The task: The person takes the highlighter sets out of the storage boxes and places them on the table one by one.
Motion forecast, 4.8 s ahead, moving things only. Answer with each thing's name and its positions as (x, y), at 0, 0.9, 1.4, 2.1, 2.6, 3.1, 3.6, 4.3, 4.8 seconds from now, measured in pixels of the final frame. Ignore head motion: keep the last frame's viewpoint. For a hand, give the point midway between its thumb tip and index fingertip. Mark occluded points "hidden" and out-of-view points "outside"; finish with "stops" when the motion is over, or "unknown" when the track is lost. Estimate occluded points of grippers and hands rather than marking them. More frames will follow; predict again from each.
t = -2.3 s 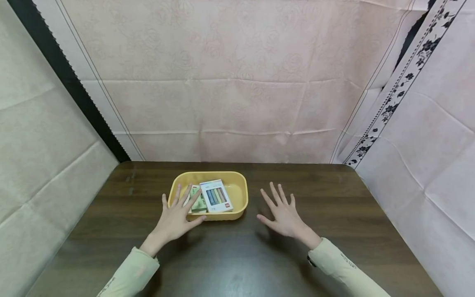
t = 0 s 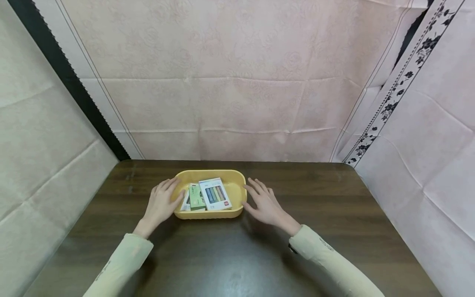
right hand: (241, 194) (239, 193) (237, 193) (233, 190) (228, 189) (221, 190) (218, 191) (213, 192) (209, 194)

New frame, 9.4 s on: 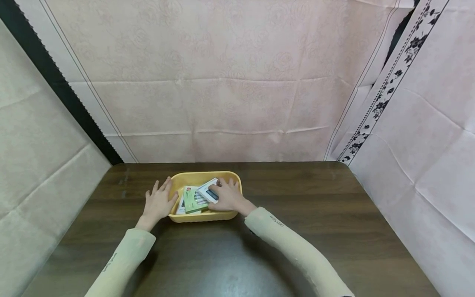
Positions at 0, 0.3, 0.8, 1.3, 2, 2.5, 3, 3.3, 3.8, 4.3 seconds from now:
white highlighter set box: (215, 193) (216, 193) (216, 192) (219, 192) (225, 192) (228, 192) (234, 191) (238, 190) (244, 189) (248, 190)
right hand: (206, 196) (208, 197) (209, 197) (211, 196) (217, 196) (220, 196) (226, 195) (231, 194) (236, 193) (240, 194)

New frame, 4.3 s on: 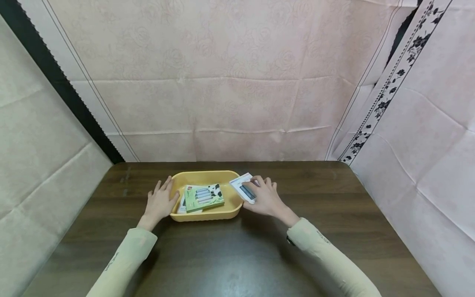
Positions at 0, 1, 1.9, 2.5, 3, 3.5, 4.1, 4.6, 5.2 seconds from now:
white highlighter set box: (249, 190) (258, 192) (263, 196) (265, 201) (264, 205) stops
right hand: (241, 193) (251, 194) (255, 198) (257, 203) (256, 207) (258, 207) (257, 208) (257, 210) (258, 213)

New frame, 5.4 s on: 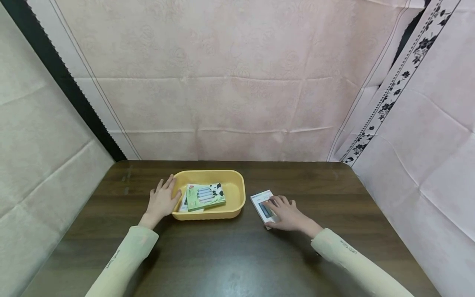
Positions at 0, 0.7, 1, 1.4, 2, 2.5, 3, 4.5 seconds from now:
right hand: (262, 214) (267, 217) (267, 217) (264, 216) (259, 214) (255, 211) (254, 210) (258, 198)

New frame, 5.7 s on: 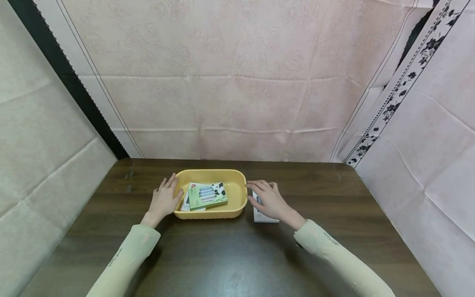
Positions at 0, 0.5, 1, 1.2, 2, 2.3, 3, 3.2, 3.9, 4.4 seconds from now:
right hand: (245, 192) (236, 191) (229, 192) (227, 192) (221, 192) (220, 192) (214, 192) (212, 192) (209, 193) (208, 197)

